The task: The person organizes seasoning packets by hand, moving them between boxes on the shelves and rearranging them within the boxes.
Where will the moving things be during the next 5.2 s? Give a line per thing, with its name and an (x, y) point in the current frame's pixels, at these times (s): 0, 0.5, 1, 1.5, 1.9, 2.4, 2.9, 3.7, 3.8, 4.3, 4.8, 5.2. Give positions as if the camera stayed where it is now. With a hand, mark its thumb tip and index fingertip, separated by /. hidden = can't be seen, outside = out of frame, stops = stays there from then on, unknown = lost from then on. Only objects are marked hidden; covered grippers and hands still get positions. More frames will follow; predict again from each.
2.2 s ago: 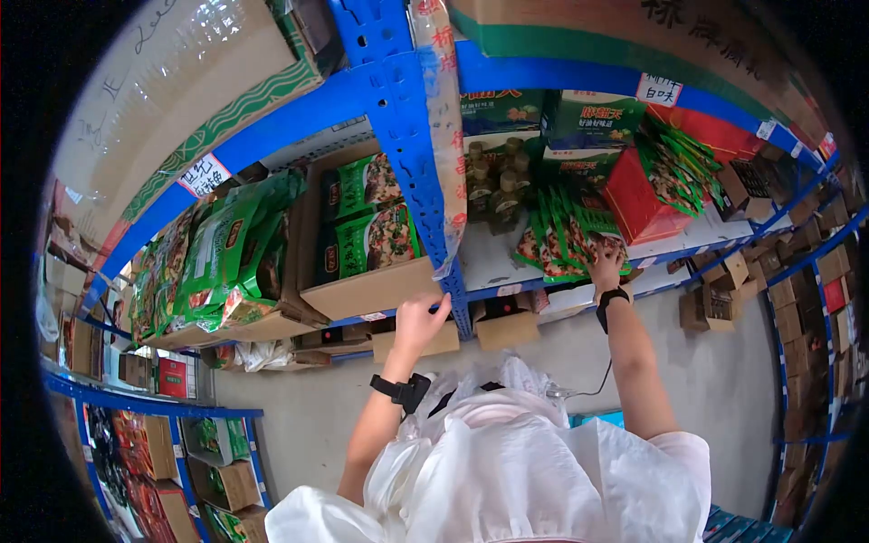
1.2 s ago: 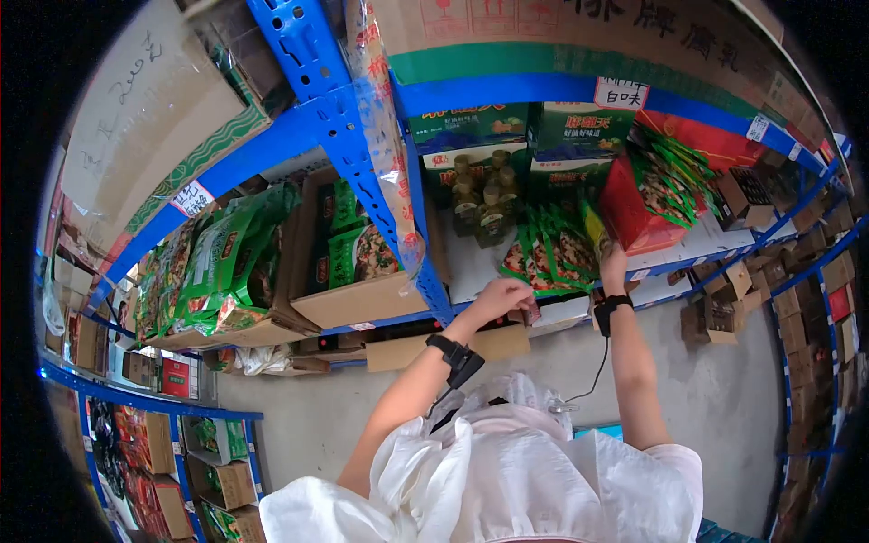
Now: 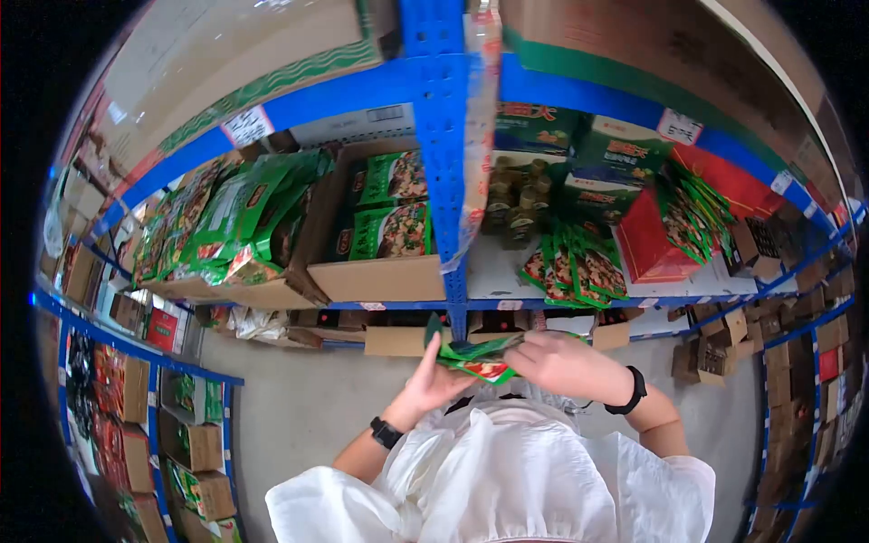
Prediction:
bunch of green seasoning packets: (478, 356) (358, 314) (371, 211) (384, 179) (396, 193) (397, 207) (396, 200) (395, 186) (400, 187) (391, 189) (402, 186) (395, 189)
left hand: (436, 332)/(475, 344) (282, 307)/(325, 290) (347, 215)/(355, 211) (372, 187)/(374, 190) (365, 203)/(362, 207) (362, 216)/(357, 212) (349, 209)/(353, 212) (361, 256)/(361, 244) stops
right hand: (533, 370)/(526, 359) (374, 360)/(352, 339) (345, 249)/(342, 233) (407, 201)/(408, 201) (411, 210)/(418, 208) (407, 200)/(424, 199) (402, 200)/(412, 202) (412, 188)/(423, 194) (419, 189)/(426, 192) (417, 150)/(422, 152) (421, 148)/(426, 148) (414, 152)/(420, 153)

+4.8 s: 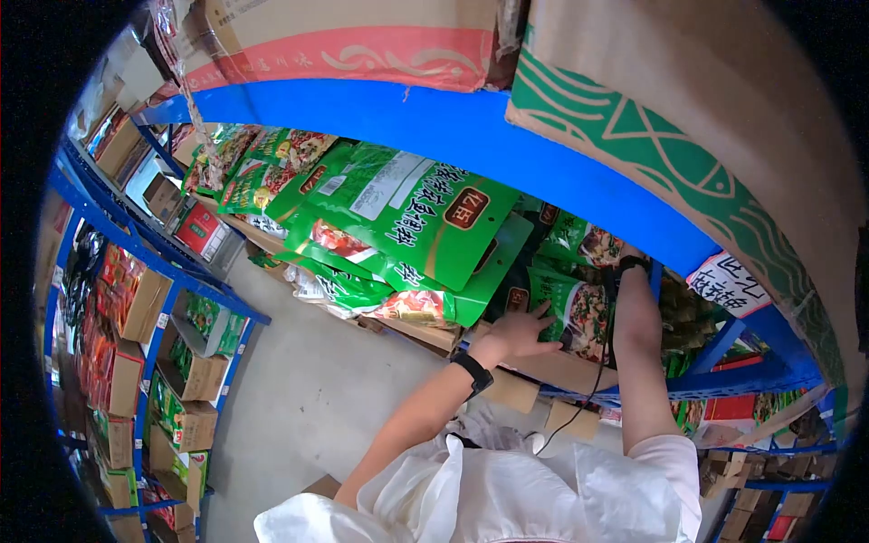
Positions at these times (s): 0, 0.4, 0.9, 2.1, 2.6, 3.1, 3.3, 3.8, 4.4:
bunch of green seasoning packets: hidden hidden hidden (700, 411) (716, 396) (700, 477) (667, 501) (607, 467) (581, 290)
left hand: (557, 348)/(552, 316) (557, 347)/(551, 321) (559, 351)/(525, 348) (612, 421)/(616, 406) (616, 434)/(616, 427) (640, 446)/(623, 458) (629, 440)/(607, 486) (488, 367)/(536, 426) (528, 271)/(569, 272)
right hand: (631, 224)/(632, 225) (624, 226)/(626, 228) (573, 351)/(578, 345) (680, 430)/(694, 413) (717, 414)/(719, 417) (728, 499)/(728, 495) (700, 534)/(701, 524) (623, 529)/(634, 508) (629, 320)/(630, 294)

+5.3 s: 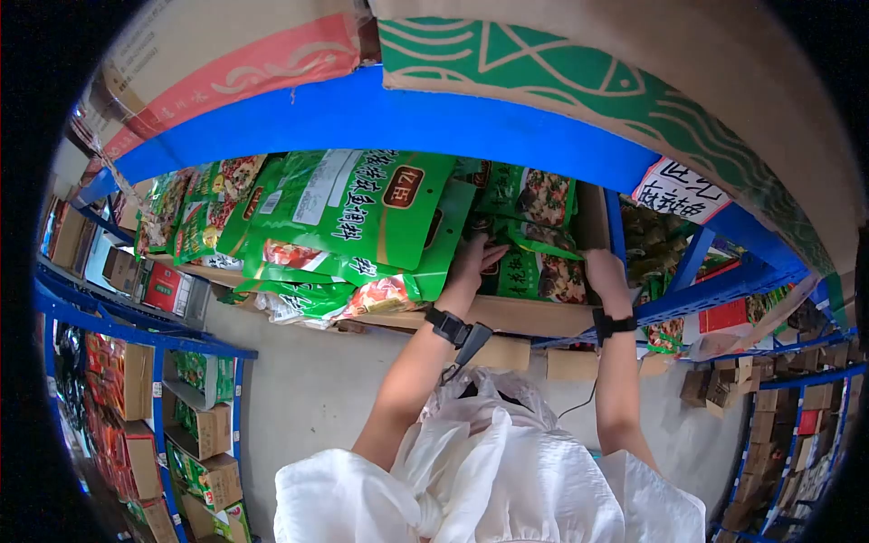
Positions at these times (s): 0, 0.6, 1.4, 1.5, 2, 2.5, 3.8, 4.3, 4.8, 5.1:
bunch of green seasoning packets: hidden hidden hidden hidden hidden hidden (666, 310) (672, 312) (676, 317) (685, 364)
left hand: (483, 236)/(483, 229) (508, 293)/(514, 263) (516, 293)/(484, 301) (513, 292)/(483, 298) (512, 294)/(491, 298) (537, 305)/(531, 299) (598, 372)/(597, 366) (592, 373)/(591, 367) (591, 369)/(590, 365) (599, 368)/(598, 359)
right hand: (592, 264)/(589, 264) (574, 301)/(570, 291) (557, 294)/(569, 301) (554, 293)/(568, 303) (559, 302)/(565, 299) (628, 355)/(627, 350) (646, 341)/(652, 335) (666, 324)/(658, 325) (681, 339)/(678, 337) (697, 397)/(696, 388)

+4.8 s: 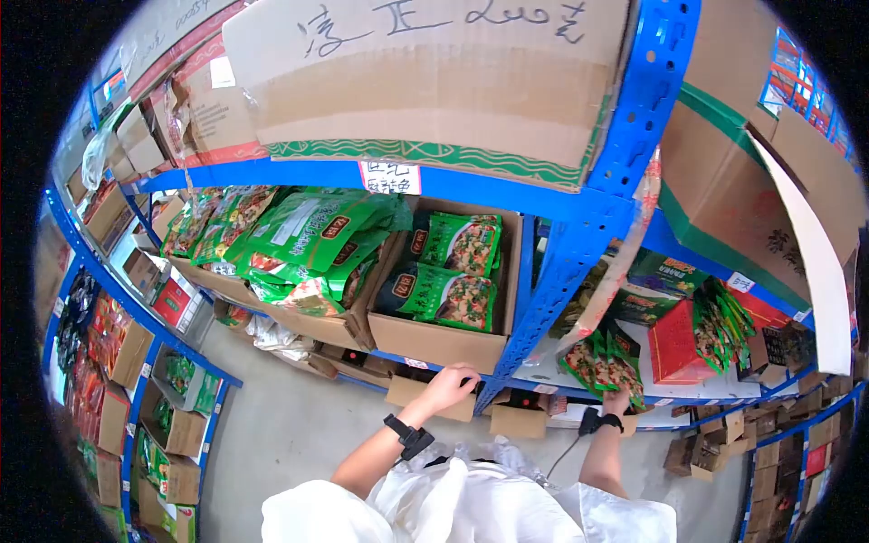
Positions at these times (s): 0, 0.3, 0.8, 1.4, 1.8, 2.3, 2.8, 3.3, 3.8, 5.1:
bunch of green seasoning packets: (615, 364) (613, 401) (492, 428) (417, 337) (434, 324) (441, 285) (442, 290) (424, 288) (432, 288) (449, 288)
left hand: (475, 382)/(477, 380) (483, 382)/(486, 376) (441, 404)/(443, 401) (363, 347)/(384, 324) (386, 318)/(395, 310) (399, 288)/(402, 269) (412, 285)/(411, 276) (392, 303)/(391, 281) (404, 314)/(399, 307) (427, 316)/(424, 295)
right hand: (622, 385)/(619, 384) (629, 435)/(630, 427) (538, 456)/(543, 444) (471, 352)/(474, 337) (488, 342)/(493, 342) (489, 292)/(495, 290) (472, 289)/(477, 288) (470, 312)/(483, 303) (478, 313)/(491, 310) (483, 349)/(489, 342)

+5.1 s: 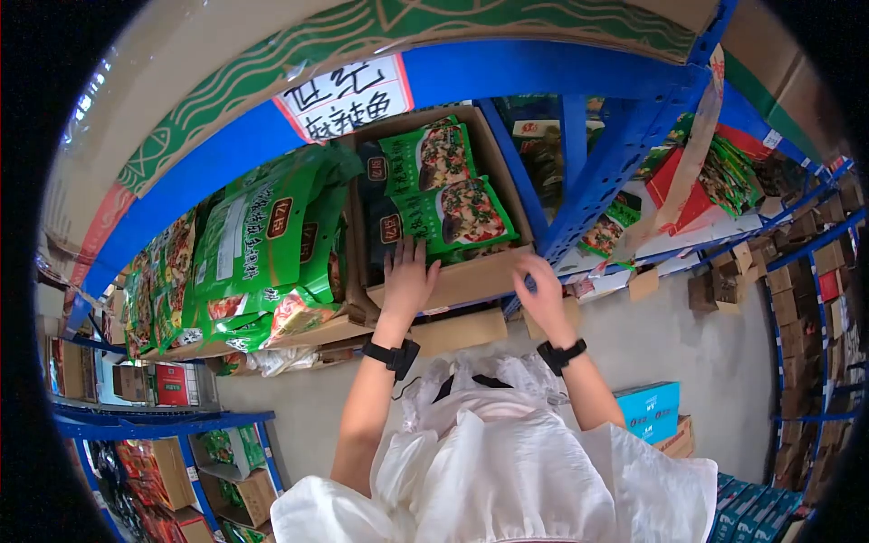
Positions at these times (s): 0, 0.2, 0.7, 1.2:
bunch of green seasoning packets: (445, 220) (451, 217) (478, 223) (478, 223)
left hand: (436, 263)/(419, 241) (449, 259)/(433, 235) (572, 277)/(570, 275) (626, 310)/(623, 309)
right hand: (521, 274)/(524, 263) (580, 296)/(582, 293) (671, 284)/(668, 283) (649, 281)/(642, 280)

